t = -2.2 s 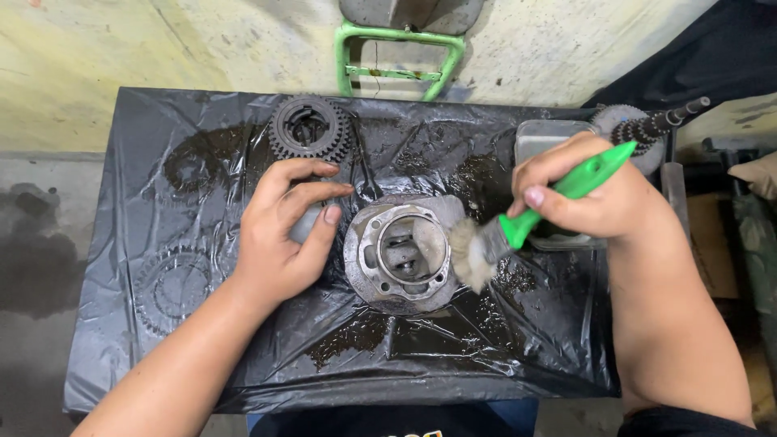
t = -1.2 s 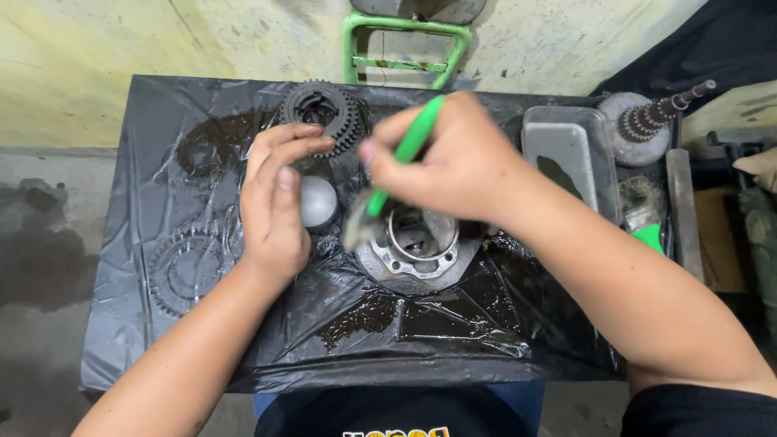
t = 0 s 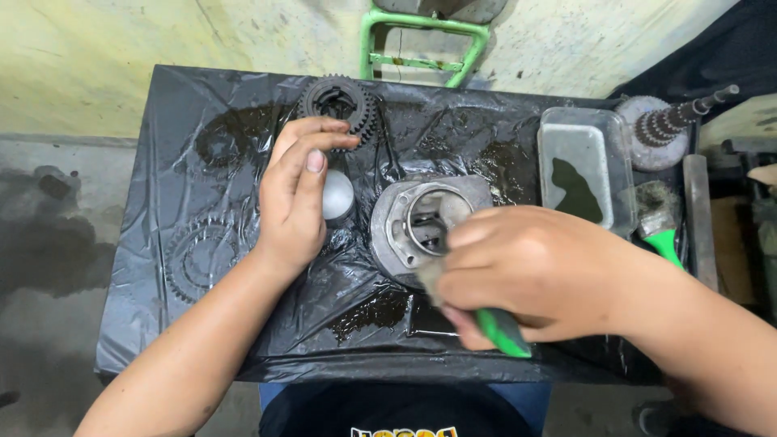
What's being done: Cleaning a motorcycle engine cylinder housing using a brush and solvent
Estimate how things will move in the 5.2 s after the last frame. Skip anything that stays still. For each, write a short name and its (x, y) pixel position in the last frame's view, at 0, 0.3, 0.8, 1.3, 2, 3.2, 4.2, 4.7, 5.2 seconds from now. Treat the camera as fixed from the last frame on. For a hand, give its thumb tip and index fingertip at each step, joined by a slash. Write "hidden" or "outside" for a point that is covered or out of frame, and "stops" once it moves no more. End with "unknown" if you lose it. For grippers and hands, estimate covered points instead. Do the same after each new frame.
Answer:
green-handled paintbrush: (474, 310) (523, 296) (495, 292) (422, 270) (378, 218) (562, 187) (550, 163) (507, 157) (464, 146)
right hand: (444, 319)/(473, 328) (484, 290)/(525, 293) (449, 284)/(500, 287) (386, 266)/(406, 283) (356, 210)/(392, 230) (536, 173)/(548, 194) (535, 143)/(533, 162) (496, 147)/(489, 149) (453, 123)/(466, 155)

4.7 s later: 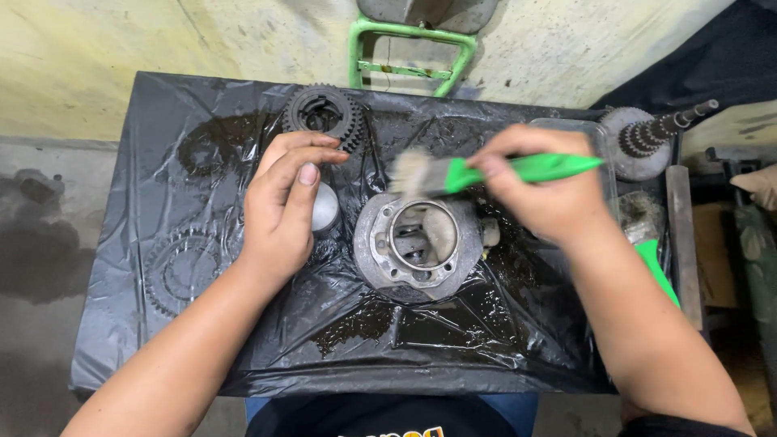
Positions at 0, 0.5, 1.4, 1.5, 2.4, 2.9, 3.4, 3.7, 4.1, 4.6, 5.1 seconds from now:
green-handled paintbrush: (492, 171) (449, 160) (418, 287) (435, 284) (417, 321) (445, 327) (459, 361) (409, 372) (414, 374) (408, 363) (416, 365)
left hand: (310, 167)/(341, 158) (306, 167)/(340, 158) (310, 169)/(341, 162) (311, 169)/(341, 161) (315, 171)/(343, 162) (319, 170)/(343, 161) (322, 171)/(343, 162) stops
right hand: (480, 161)/(474, 163) (437, 137)/(451, 168) (380, 291)/(431, 288) (395, 270)/(453, 287) (375, 320)/(427, 320) (413, 327)/(436, 322) (431, 416)/(446, 372) (384, 430)/(402, 387) outside/(402, 397) (389, 418)/(403, 380) (398, 421)/(411, 383)

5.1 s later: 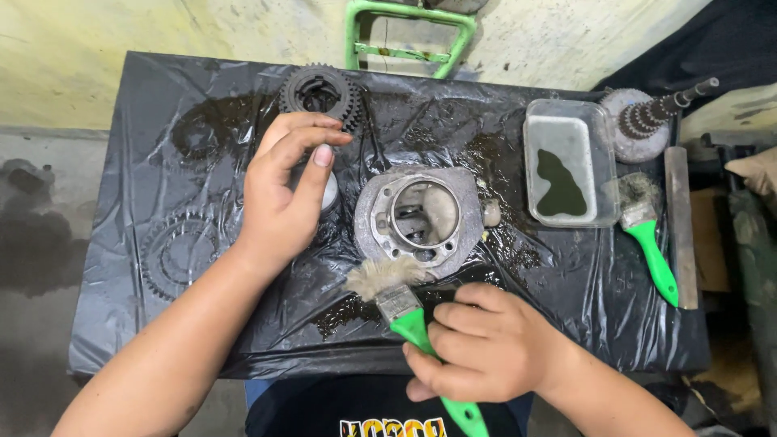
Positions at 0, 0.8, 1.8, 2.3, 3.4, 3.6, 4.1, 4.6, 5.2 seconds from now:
green-handled paintbrush: (419, 340) (430, 327) (420, 338) (444, 339) (455, 340) stops
left hand: (325, 148)/(346, 142) (328, 147)/(346, 140) (330, 146)/(347, 142) (332, 148)/(349, 142) (356, 246)/(379, 244) (357, 250)/(377, 249) (354, 249)/(394, 246) (351, 246)/(384, 238) (356, 250)/(384, 237)
right hand: (401, 394)/(414, 357) (409, 380)/(420, 335) (404, 393)/(411, 346) (428, 403)/(438, 351) (447, 405)/(449, 354) (447, 403)/(449, 353) (444, 402)/(448, 350) stops

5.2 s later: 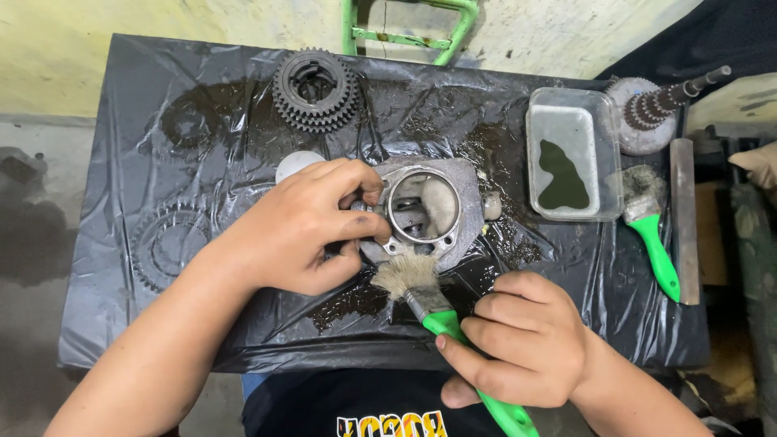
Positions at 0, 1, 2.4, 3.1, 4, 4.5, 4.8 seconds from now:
green-handled paintbrush: (452, 336) (453, 338) (453, 325) (449, 337) (609, 207) (585, 184) (581, 177)
left hand: (351, 246)/(380, 233) (354, 243)/(379, 234) (330, 150)/(317, 149) (338, 156)/(331, 151) (344, 160)/(345, 148) stops
right hand: (441, 398)/(448, 347) (440, 402)/(448, 349) (434, 351)/(440, 319) (432, 386)/(445, 338) (642, 183)/(596, 187) (605, 147)/(564, 170) (623, 166)/(580, 167)

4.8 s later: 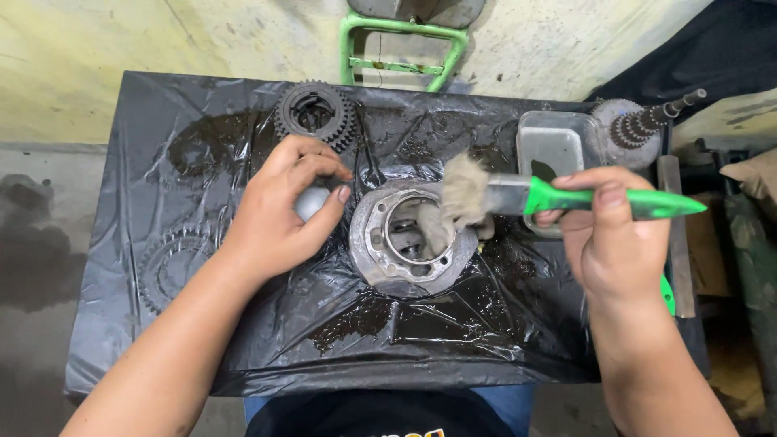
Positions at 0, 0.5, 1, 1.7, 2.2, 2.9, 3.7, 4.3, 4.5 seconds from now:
green-handled paintbrush: (568, 198) (572, 202) (546, 199) (509, 223) (556, 227) (547, 209) (547, 192) stops
right hand: (605, 187)/(567, 188) (589, 202)/(569, 193) (582, 220)/(549, 192) (518, 243)/(513, 213) (565, 240)/(548, 225) (582, 200)/(546, 195) (597, 178)/(544, 179) stops

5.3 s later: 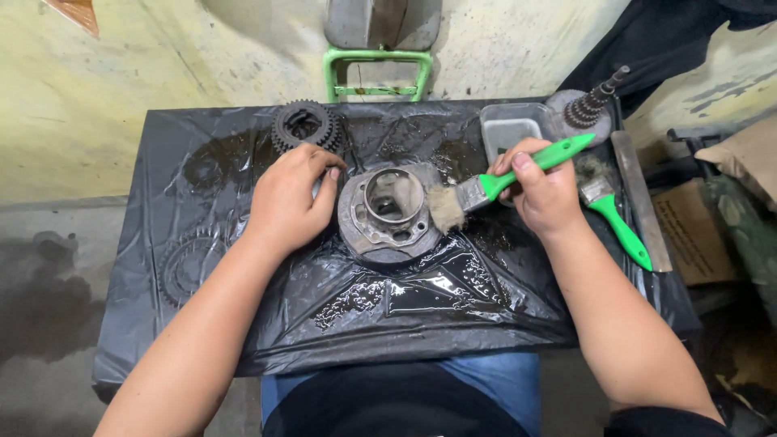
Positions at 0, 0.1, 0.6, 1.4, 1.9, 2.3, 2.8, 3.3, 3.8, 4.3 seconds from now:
green-handled paintbrush: (507, 180) (502, 168) (503, 175) (502, 173) (507, 188) (506, 189) (499, 167) (506, 185) (507, 177) (491, 174)
right hand: (517, 154)/(503, 169) (505, 157)/(495, 163) (508, 156)/(493, 167) (507, 157)/(497, 165) (517, 151)/(500, 175) (515, 154)/(499, 180) (508, 147)/(498, 159) (516, 152)/(501, 177) (516, 153)/(508, 169) (495, 161)/(483, 168)

